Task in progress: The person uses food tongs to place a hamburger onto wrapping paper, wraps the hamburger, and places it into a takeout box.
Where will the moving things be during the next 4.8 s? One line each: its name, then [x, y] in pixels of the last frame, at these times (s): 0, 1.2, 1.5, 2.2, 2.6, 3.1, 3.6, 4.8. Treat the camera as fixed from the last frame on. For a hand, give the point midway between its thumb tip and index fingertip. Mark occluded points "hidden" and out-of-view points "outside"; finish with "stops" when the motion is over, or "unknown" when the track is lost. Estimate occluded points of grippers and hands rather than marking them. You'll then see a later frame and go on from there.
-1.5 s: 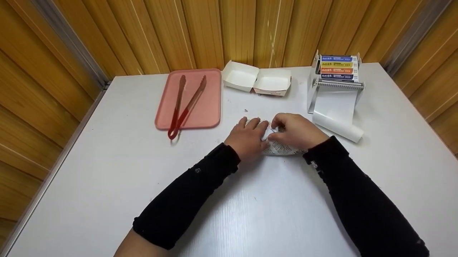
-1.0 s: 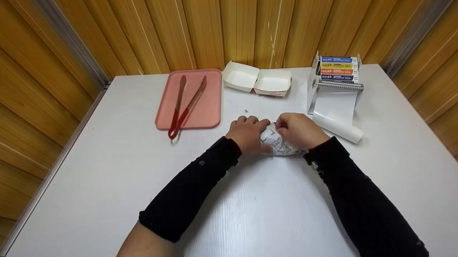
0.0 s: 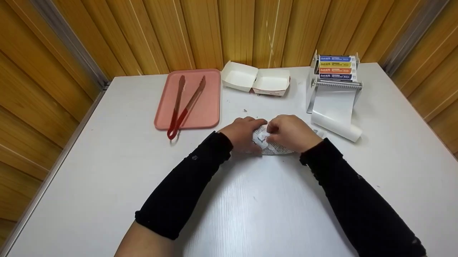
hamburger wrapped in printed paper: [266, 141] [269, 137] [266, 136] [261, 135] [258, 136] [250, 132] [249, 133] [248, 136]
left hand: [269, 140] [256, 139] [256, 139] [258, 139] [260, 140] [267, 138] [262, 133] [246, 132]
right hand: [272, 140] [290, 119] [293, 103] [280, 108] [264, 117] [257, 126] [257, 130] [251, 136]

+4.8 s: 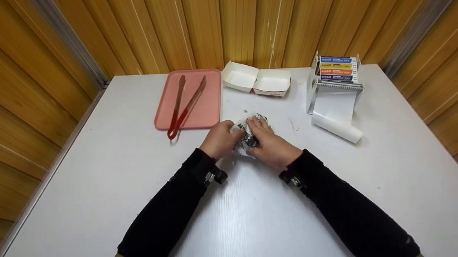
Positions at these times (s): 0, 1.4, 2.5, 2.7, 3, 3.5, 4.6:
hamburger wrapped in printed paper: [249, 136] [245, 140] [257, 141] [257, 142] [251, 135] [252, 136] [258, 136]
left hand: [246, 133] [240, 140] [254, 137] [256, 140] [265, 152] stops
right hand: [251, 137] [253, 147] [256, 146] [256, 148] [256, 143] [256, 144] [334, 96]

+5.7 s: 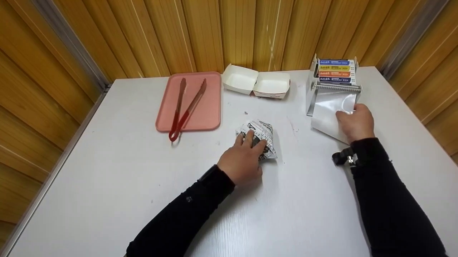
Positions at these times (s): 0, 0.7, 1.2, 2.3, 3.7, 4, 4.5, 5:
black sticker label: [334, 79] [334, 79] [334, 79] [334, 79] [334, 79] [334, 79] [325, 81] [326, 81]
right hand: [348, 113] [348, 114] [348, 115] [348, 118] [356, 104] [337, 85] [331, 85] [336, 79]

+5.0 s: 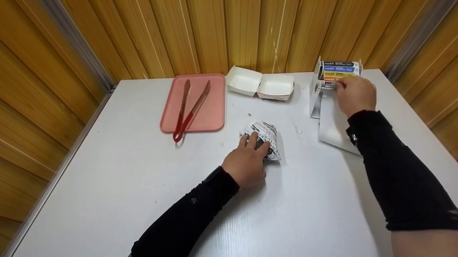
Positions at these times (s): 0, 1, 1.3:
black sticker label: [331, 85] [370, 73] [327, 74]
right hand: [341, 83] [376, 70] [333, 79]

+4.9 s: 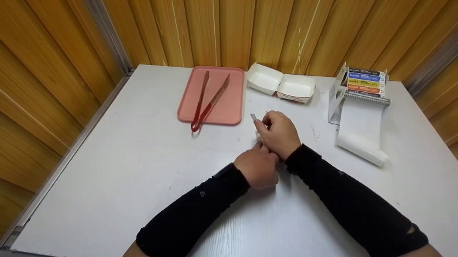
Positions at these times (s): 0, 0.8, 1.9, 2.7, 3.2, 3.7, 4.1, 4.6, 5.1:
hamburger wrapped in printed paper: [260, 138] [267, 148] [265, 148] [273, 145] [273, 145] [273, 145] [274, 144] [274, 143] [277, 142]
black sticker label: [254, 118] [256, 118] [253, 125] [263, 130] [269, 131] [268, 133] [268, 134] [271, 133] [274, 132]
left hand: [276, 171] [265, 127] [257, 125] [253, 124] [262, 132] [260, 141] [263, 143] [269, 138] [274, 136]
right hand: [264, 127] [266, 129] [263, 133] [274, 134] [276, 133] [279, 134] [281, 135] [283, 135] [282, 139]

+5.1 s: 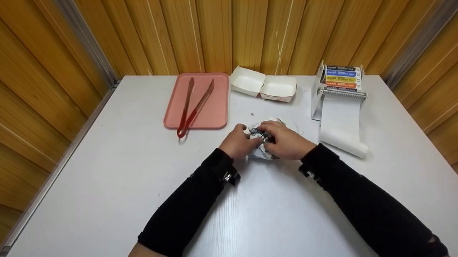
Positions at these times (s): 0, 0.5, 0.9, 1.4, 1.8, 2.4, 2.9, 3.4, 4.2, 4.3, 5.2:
hamburger wrapped in printed paper: [261, 142] [261, 141] [261, 141] [274, 141] [283, 143] [287, 143] [287, 143] [286, 144] [288, 141] stops
white clamshell takeout box: [263, 86] [263, 86] [263, 86] [263, 86] [263, 86] [263, 86] [263, 85] [262, 83] [255, 99] [255, 103] [253, 112]
black sticker label: [258, 133] [260, 132] [260, 132] [274, 133] [285, 135] [289, 135] [289, 134] [288, 135] [291, 133] stops
left hand: [258, 136] [262, 135] [262, 136] [258, 127] [264, 110] [251, 94] [247, 99] [250, 104] [270, 116] [274, 120] [248, 142]
right hand: [266, 139] [265, 144] [262, 144] [277, 144] [288, 146] [292, 146] [292, 145] [293, 145] stops

